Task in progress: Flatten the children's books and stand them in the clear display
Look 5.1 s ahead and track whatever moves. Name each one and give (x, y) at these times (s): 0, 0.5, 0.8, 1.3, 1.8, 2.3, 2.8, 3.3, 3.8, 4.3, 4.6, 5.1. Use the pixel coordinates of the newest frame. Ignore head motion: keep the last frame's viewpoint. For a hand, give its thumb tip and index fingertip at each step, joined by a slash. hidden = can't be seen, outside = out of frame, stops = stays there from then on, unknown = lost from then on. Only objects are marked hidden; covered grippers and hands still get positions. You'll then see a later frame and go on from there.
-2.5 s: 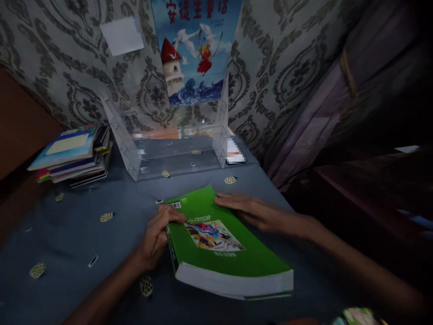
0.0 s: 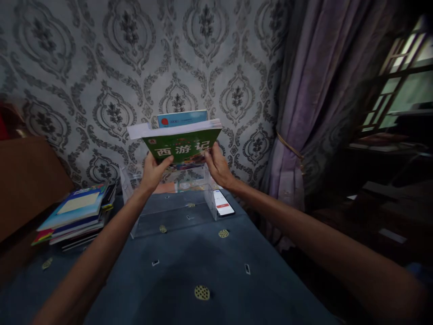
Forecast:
thick green book: (180, 150) (185, 154) (185, 160) (185, 160) (186, 159) (185, 159) (186, 159) (186, 160) stops
left hand: (174, 155)/(169, 144) (178, 155)/(174, 145) (175, 157)/(169, 152) (169, 158)/(163, 154) (169, 156)/(165, 154) (168, 155)/(164, 154) (168, 155)/(165, 154) (167, 155)/(164, 154) (166, 155)/(164, 154) (167, 157)/(164, 155) (167, 158)/(167, 158) (166, 169)/(165, 162)
right hand: (205, 150)/(200, 140) (205, 154)/(202, 147) (204, 157)/(200, 154) (205, 157)/(202, 152) (200, 149)/(199, 144) (199, 148)/(197, 144) (200, 148)/(197, 145) (202, 149)/(198, 144) (202, 149)/(198, 142) (203, 151)/(200, 145) (204, 152)/(201, 148) (206, 161)/(205, 153)

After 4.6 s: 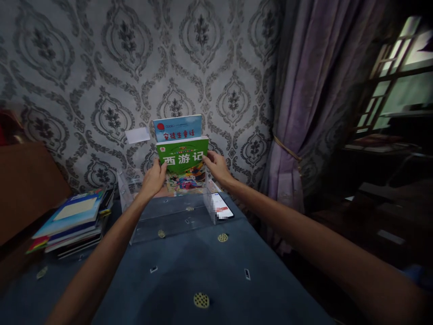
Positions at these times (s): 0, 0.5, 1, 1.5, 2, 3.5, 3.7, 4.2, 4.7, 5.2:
thin blue book with cream panel: (74, 210) (74, 210) (74, 210) (71, 213) (68, 230) (167, 275) (168, 268) stops
left hand: (165, 163)/(164, 162) (164, 173)/(162, 167) (104, 216)/(94, 202) (73, 224)/(87, 212) (71, 249)/(84, 230) (120, 309)/(150, 292) (123, 293)/(149, 277) (195, 290)/(194, 266) (196, 286)/(196, 272) (195, 283)/(197, 273)
right hand: (201, 156)/(198, 152) (203, 165)/(203, 157) (209, 230)/(205, 221) (207, 245)/(202, 240) (206, 248)/(202, 245) (209, 247)/(201, 243) (209, 247)/(200, 242) (208, 252)/(197, 247) (211, 256)/(200, 251) (214, 259)/(202, 255)

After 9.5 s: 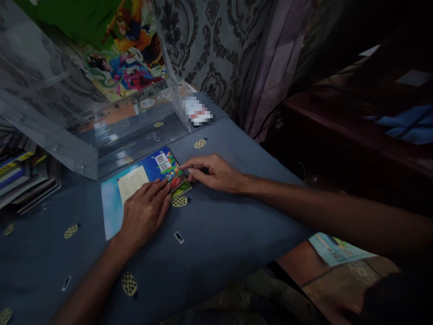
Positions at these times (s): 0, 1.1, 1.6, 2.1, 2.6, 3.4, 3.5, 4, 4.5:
thin blue book with cream panel: (142, 186) (139, 190) (154, 199) (159, 192) stops
left hand: (170, 195)/(173, 184) (130, 181)/(127, 170) (136, 204)/(131, 190) (139, 194)/(133, 183) (142, 193)/(142, 190) (195, 217)/(190, 197) (195, 217)/(191, 198) (195, 216)/(191, 204) (194, 215)/(192, 204)
right hand: (190, 171)/(178, 172) (186, 191)/(178, 195) (171, 155)/(169, 158) (166, 150)/(165, 153) (174, 147)/(161, 147) (184, 165)/(169, 166) (189, 175)/(174, 177) (212, 202)/(182, 197) (213, 200)/(185, 194)

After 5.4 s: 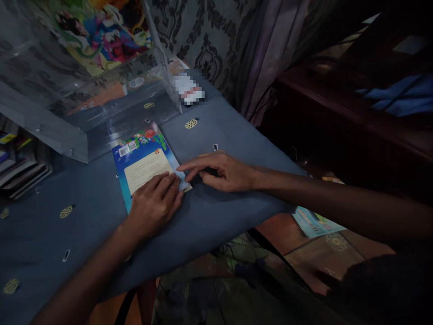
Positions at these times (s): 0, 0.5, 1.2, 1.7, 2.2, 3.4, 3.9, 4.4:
left hand: (181, 189)/(183, 180) (181, 189)/(182, 179) (182, 190)/(183, 182) (180, 190)/(182, 180) (162, 144)/(165, 133) (138, 140)/(145, 121) (119, 156)/(126, 141) (130, 146)/(141, 134)
right hand: (202, 174)/(176, 171) (202, 174)/(178, 174) (203, 178)/(177, 179) (199, 186)/(184, 194) (200, 187)/(183, 194) (161, 148)/(151, 143) (157, 135)/(150, 131) (164, 130)/(151, 124)

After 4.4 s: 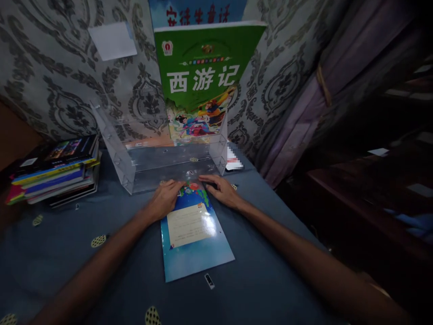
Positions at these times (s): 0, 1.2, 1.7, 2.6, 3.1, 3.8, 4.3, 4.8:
left hand: (175, 192)/(188, 184) (195, 191)/(204, 185) (198, 201)/(209, 196) (208, 267)/(236, 262) (217, 267)/(232, 261) (156, 306)/(178, 282) (152, 310)/(176, 282) (154, 307)/(176, 279)
right hand: (207, 186)/(197, 177) (210, 187)/(195, 178) (208, 187)/(194, 181) (199, 193)/(194, 183) (206, 221)/(200, 201) (216, 238)/(205, 214) (174, 278)/(154, 266) (160, 214)/(151, 200)

